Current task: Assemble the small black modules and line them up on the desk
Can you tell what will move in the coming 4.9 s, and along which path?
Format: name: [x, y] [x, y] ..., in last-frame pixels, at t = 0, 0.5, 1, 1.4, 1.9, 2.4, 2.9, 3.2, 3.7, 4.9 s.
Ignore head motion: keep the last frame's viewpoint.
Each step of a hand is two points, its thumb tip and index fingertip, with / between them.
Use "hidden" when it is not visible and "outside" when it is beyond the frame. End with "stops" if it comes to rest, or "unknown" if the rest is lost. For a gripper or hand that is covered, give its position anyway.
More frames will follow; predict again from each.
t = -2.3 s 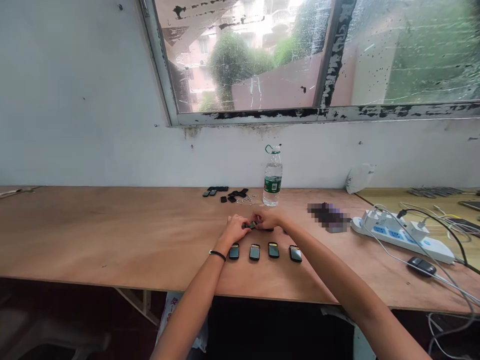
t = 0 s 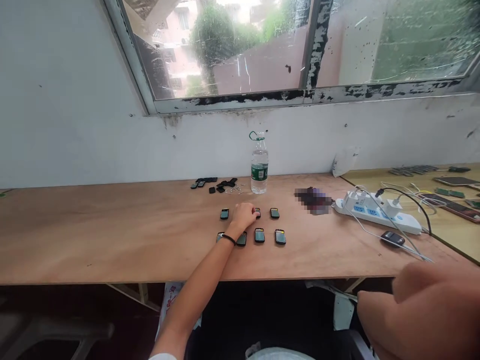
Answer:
left hand: [259, 213]/[255, 216] [265, 215]/[255, 216] [254, 216]/[256, 215] [254, 216]/[255, 215] [254, 217]/[255, 216] [257, 218]/[257, 216] [258, 217]/[258, 216] [264, 215]/[264, 215] [273, 218]/[272, 217] [277, 216]/[273, 216]

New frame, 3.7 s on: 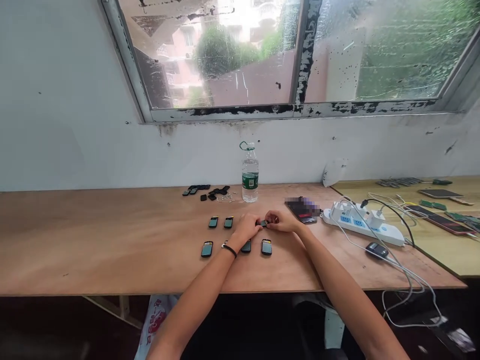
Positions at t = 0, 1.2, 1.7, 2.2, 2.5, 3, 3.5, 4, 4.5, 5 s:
left hand: [261, 228]/[260, 227] [265, 226]/[262, 226] [222, 247]/[220, 250] [209, 258]/[211, 256] [209, 258]/[211, 257] [208, 258]/[211, 260] [212, 259]/[212, 256] [211, 258]/[212, 255] [231, 259]/[229, 256] [226, 259]/[227, 257]
right hand: [267, 227]/[266, 223] [269, 213]/[262, 214] [263, 212]/[258, 214] [217, 246]/[210, 247] [218, 250]/[213, 249] [216, 251]/[213, 246] [213, 239]/[210, 241] [223, 231]/[215, 235] [238, 250]/[229, 249] [234, 253]/[231, 246]

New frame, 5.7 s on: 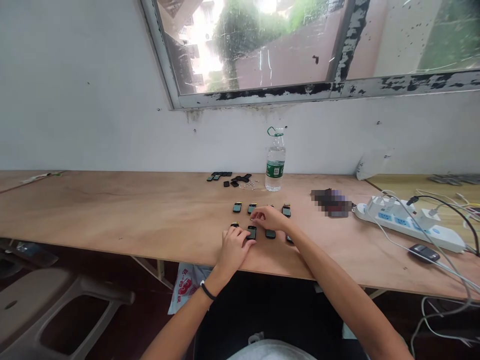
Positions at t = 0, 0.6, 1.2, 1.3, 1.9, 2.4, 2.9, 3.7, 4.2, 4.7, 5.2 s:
left hand: [253, 241]/[251, 237] [254, 240]/[254, 236] [271, 240]/[269, 238] [271, 240]/[270, 238] [273, 241]/[270, 237] [272, 241]/[271, 238] [283, 242]/[285, 245] [293, 242]/[295, 247] [293, 242]/[296, 246] [293, 242]/[297, 245] [275, 214]/[276, 214]
right hand: [254, 221]/[251, 222] [270, 218]/[262, 220] [276, 235]/[273, 230] [275, 235]/[273, 229] [274, 232]/[272, 229] [274, 222]/[271, 223] [298, 226]/[288, 224] [298, 239]/[293, 231] [294, 234]/[292, 229] [288, 222]/[285, 222] [294, 210]/[294, 213]

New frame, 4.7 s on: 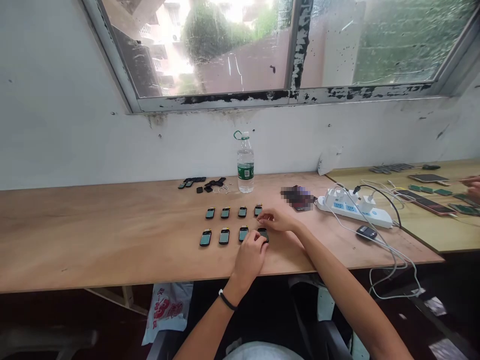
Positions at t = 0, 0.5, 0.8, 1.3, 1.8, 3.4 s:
left hand: [264, 243]/[268, 245] [244, 218]/[246, 218] [201, 194]/[202, 197] [204, 206]/[204, 209] [205, 207]/[205, 210] [207, 217]/[206, 217]
right hand: [259, 223]/[257, 224] [265, 211]/[265, 214] [278, 200]/[278, 204] [276, 205]/[276, 209] [276, 206]/[276, 210] [207, 211]/[209, 207]

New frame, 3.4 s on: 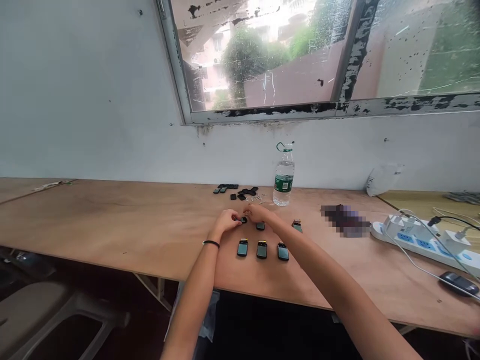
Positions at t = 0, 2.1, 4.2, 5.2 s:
left hand: [241, 223]/[240, 222] [260, 221]/[254, 222] [265, 227]/[258, 225] [287, 230]/[281, 227]
right hand: [242, 218]/[243, 213] [265, 219]/[259, 223] unknown

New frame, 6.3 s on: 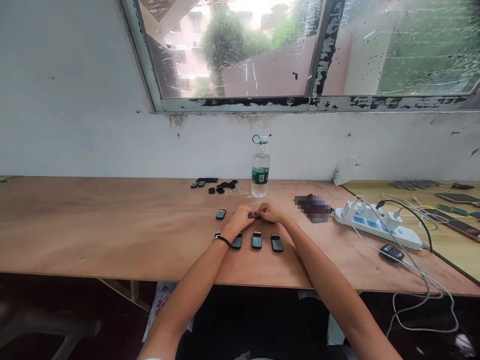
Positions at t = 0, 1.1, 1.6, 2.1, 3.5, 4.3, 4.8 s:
left hand: [252, 219]/[254, 221] [278, 220]/[271, 216] [270, 220]/[271, 221] [270, 220]/[271, 221] [222, 242]/[221, 244] [217, 245]/[218, 247] [217, 245]/[219, 247]
right hand: [257, 213]/[258, 219] [279, 211]/[280, 212] [279, 209]/[277, 208] [275, 212]/[273, 213] [235, 224]/[228, 228] [228, 232]/[223, 234] [221, 234]/[226, 238]

